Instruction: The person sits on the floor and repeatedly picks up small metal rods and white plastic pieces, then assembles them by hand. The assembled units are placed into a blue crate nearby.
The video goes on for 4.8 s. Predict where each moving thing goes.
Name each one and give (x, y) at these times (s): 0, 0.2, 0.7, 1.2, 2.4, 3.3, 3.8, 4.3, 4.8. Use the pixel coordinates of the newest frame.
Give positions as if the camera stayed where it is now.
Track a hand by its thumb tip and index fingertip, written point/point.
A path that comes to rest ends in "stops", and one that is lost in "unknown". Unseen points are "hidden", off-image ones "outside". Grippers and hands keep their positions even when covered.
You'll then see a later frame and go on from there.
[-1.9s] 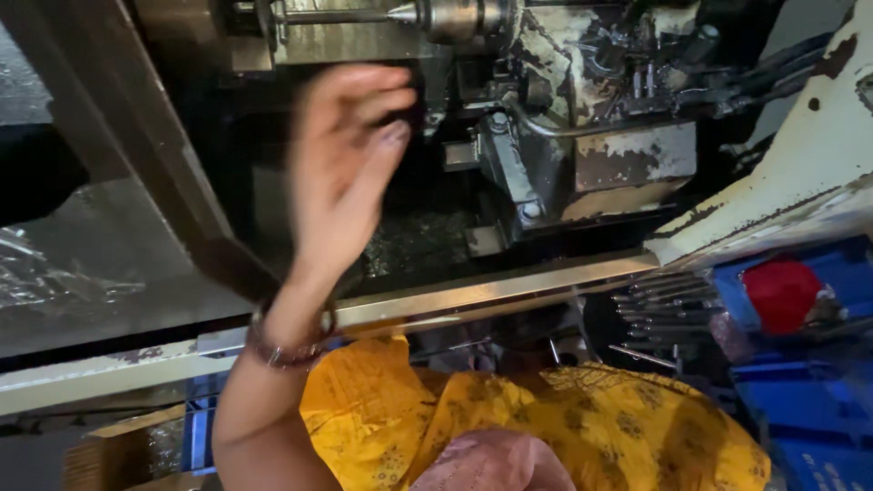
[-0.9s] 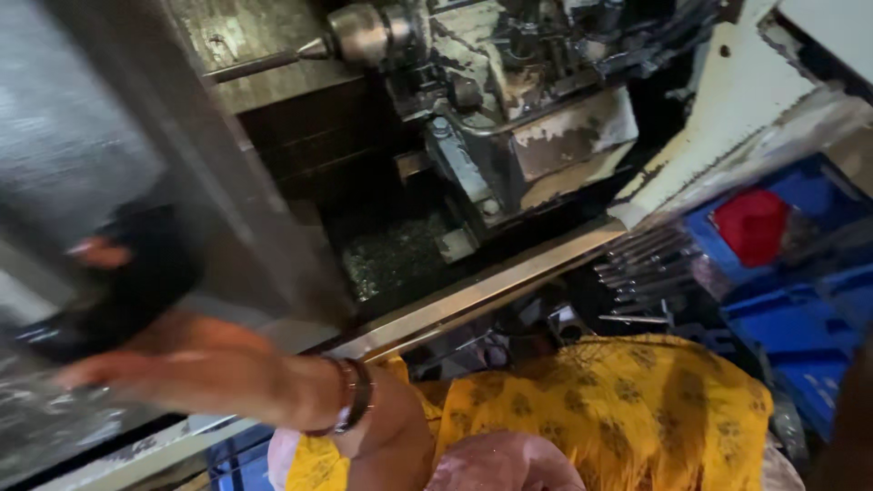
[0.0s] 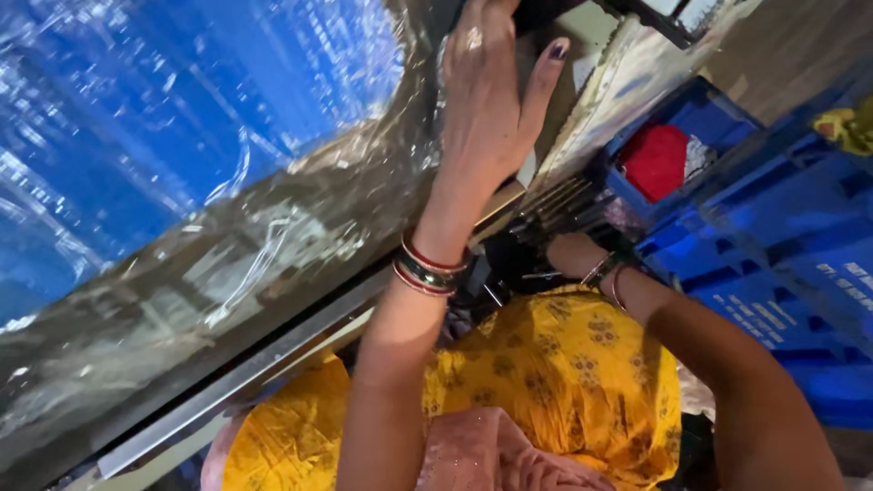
plastic-covered sliding machine door: (218, 191) (236, 205) (276, 224) stops
shiny machined steel shaft: (543, 276) (552, 275) (485, 275) (479, 263) (644, 258) (553, 242) (465, 236) (442, 279) (444, 280)
slotted flat metal gauge: hidden hidden hidden hidden hidden (549, 283) (469, 298) (457, 305) (458, 304)
left hand: (559, 48)/outside (548, 89)/(520, 17) (479, 300)/(474, 269) (473, 301)/(464, 301) (461, 319)/(467, 297) (479, 320)/(481, 288) (467, 297)/(472, 293) (441, 293)/(456, 297) (443, 294)/(455, 289)
right hand: (556, 260)/(559, 261) (555, 268)/(558, 267) (495, 283)/(488, 279) (503, 268)/(499, 258) (643, 275)/(646, 271) (557, 280)/(566, 264) (492, 258)/(484, 252) (480, 290)/(469, 278) (478, 289)/(468, 282)

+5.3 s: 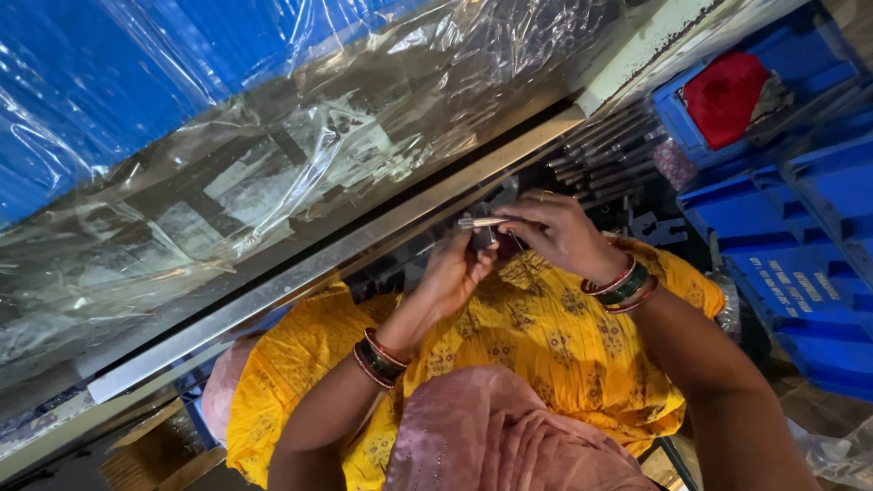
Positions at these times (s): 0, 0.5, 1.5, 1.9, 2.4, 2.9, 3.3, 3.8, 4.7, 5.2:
shiny machined steel shaft: (496, 221) (518, 200) (485, 267) (682, 158) (662, 221) (653, 213) (610, 203) (542, 195) (514, 213) (504, 266)
slotted flat metal gauge: (482, 236) (512, 224) (475, 257) (465, 260) (459, 273) (463, 274) (488, 264) (489, 271) (493, 284) (486, 285)
flat metal gauge with round cutout: hidden hidden hidden hidden hidden hidden (600, 230) (514, 241) (517, 235) (482, 276)
left hand: (468, 225)/(487, 226) (488, 232)/(515, 230) (480, 230)/(497, 240) (461, 250)/(461, 263) (456, 252)/(462, 245) (462, 246)/(470, 244) (509, 259)/(518, 245) (497, 245)/(493, 249) (503, 241)/(519, 242) (486, 267)/(478, 232)
right hand: (508, 228)/(498, 207) (503, 260)/(515, 192) (483, 289)/(482, 268) (652, 159)/(643, 162) (648, 233)/(643, 226) (642, 231)/(652, 221) (603, 223)/(606, 217) (541, 234)/(530, 208) (506, 263)/(502, 200) (498, 286)/(478, 262)

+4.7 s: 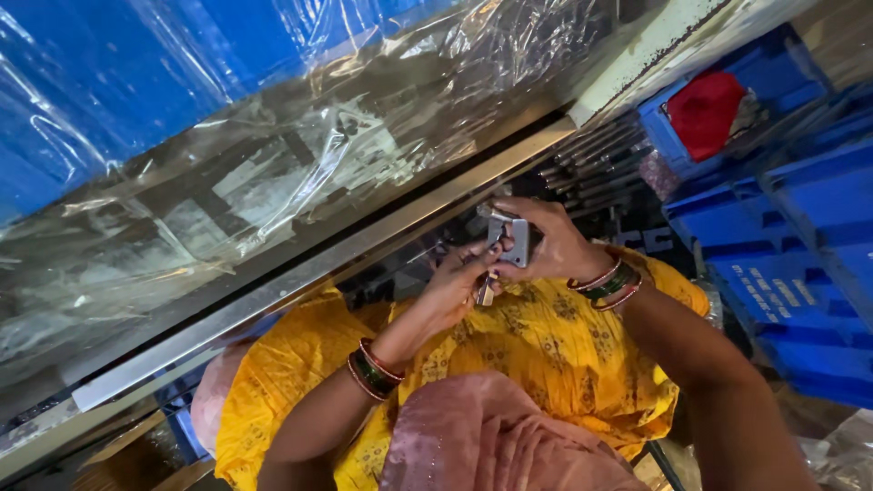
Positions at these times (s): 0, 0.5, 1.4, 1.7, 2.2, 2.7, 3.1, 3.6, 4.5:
shiny machined steel shaft: (507, 220) (497, 272) (632, 230) (654, 218) (512, 231) (521, 218) (520, 235) (507, 239) (661, 185)
flat metal gauge with round cutout: (510, 241) (474, 283) (476, 273) (471, 289) (480, 274) (480, 291) (477, 288) (471, 283) (466, 283)
notched grey metal gauge: hidden hidden hidden hidden (530, 268) (507, 238) (501, 253) (484, 250) (479, 252)
left hand: (496, 248)/(511, 249) (478, 274)/(470, 240) (470, 248)/(482, 249) (472, 242)/(471, 269) (510, 274)/(515, 263) (491, 248)/(505, 246) (485, 243)/(498, 245) (467, 231)/(491, 240) (454, 230)/(487, 235)
right hand: (500, 269)/(496, 207) (492, 291)/(473, 268) (626, 259)/(644, 249) (634, 235)/(653, 232) (519, 264)/(512, 249) (514, 273)/(514, 206) (516, 262)/(514, 245) (519, 245)/(504, 234) (639, 189)/(640, 178)

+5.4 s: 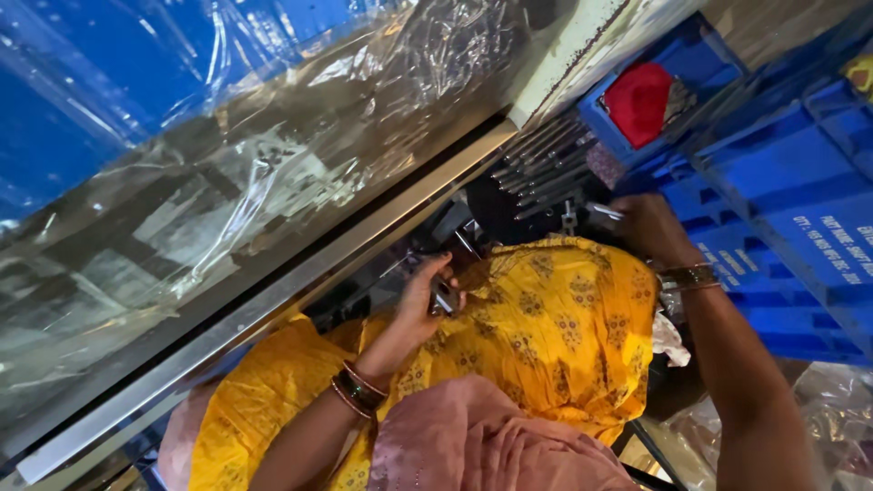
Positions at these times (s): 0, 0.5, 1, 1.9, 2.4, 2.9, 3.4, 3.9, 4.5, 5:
shiny machined steel shaft: (608, 213) (477, 225) (483, 219) (479, 261) (489, 187) (467, 207) (456, 243) (465, 243) (615, 163) (598, 183)
flat metal gauge with round cutout: (441, 303) (444, 299) (447, 295) (446, 286) (450, 289) (458, 299) (445, 275) (442, 295) hidden hidden
H-shaped silver metal gauge: hidden (477, 264) (460, 252) (447, 242) (452, 243) (464, 246) (469, 247) (452, 256) (448, 265) hidden
left hand: (445, 255)/(442, 268) (462, 262)/(472, 266) (449, 251)/(463, 254) (434, 245)/(451, 245) (435, 244)/(455, 243) (447, 246)/(467, 247) (494, 286)/(456, 219) (437, 240)/(459, 243) (434, 245)/(447, 261) (548, 168)/(561, 181)
right hand: (609, 225)/(609, 219) (479, 262)/(463, 236) (498, 228)/(477, 207) (480, 259)/(457, 237) (488, 189)/(479, 192) (455, 278)/(462, 213) (454, 268)/(459, 241) (465, 262)/(456, 250) (582, 149)/(593, 183) (564, 168)/(589, 188)

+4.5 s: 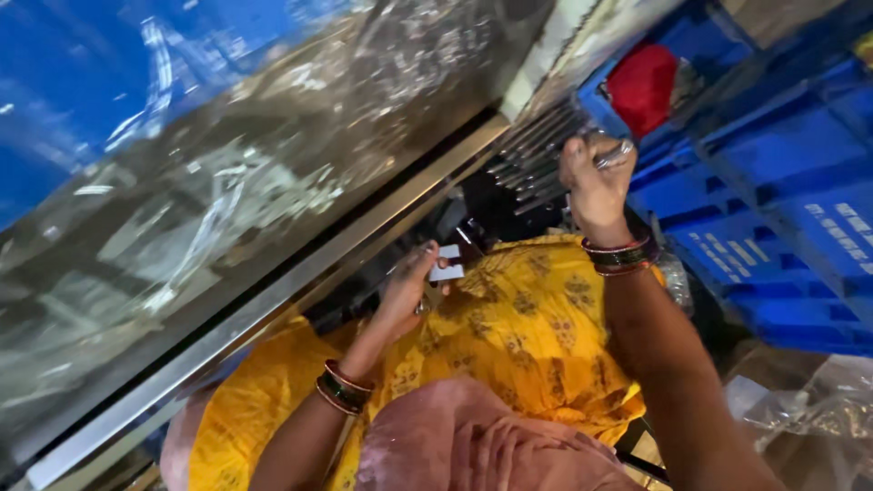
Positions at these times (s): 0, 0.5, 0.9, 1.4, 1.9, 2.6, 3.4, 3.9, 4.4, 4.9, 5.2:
shiny machined steel shaft: (611, 155) (594, 176) (574, 148) (752, 120) (860, 135) outside outside hidden hidden hidden hidden
left hand: (430, 244)/(444, 259) (545, 161)/(559, 174) (585, 199)/(601, 177) (718, 197)/(750, 155) outside outside outside outside (761, 204)/(807, 169) (446, 272)/(458, 247) (453, 268)/(463, 245)
right hand: (575, 142)/(589, 176) (557, 162)/(584, 182) (549, 168)/(568, 165) (762, 140)/(786, 146) outside outside outside outside outside (557, 214)/(581, 207) (561, 216)/(573, 205)

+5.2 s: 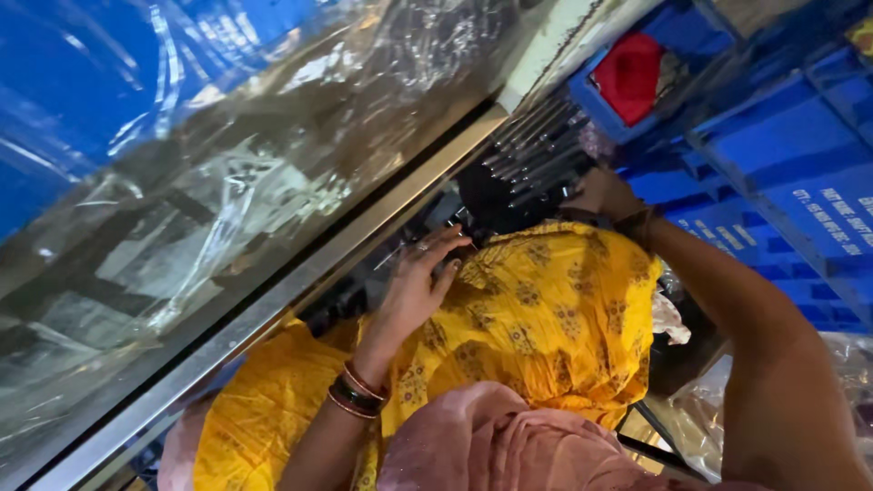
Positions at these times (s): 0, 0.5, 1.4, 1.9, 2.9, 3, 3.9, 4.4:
dark steel rod: hidden hidden (517, 201) (518, 179) (488, 241) (495, 215) (543, 204) (565, 200)
left hand: (454, 263)/(464, 239) (456, 266)/(467, 241) (462, 264)/(471, 240) (475, 267)/(460, 252) (480, 262)/(449, 268) (470, 262)/(438, 270) (441, 239)/(439, 265) (434, 236)/(441, 259)
right hand: (555, 207)/(566, 196) (541, 214)/(552, 204) (519, 211)/(514, 200) (540, 150)/(536, 143) (504, 226)/(504, 229) (509, 209)/(509, 214) (561, 189)/(562, 190) (572, 196)/(568, 194)

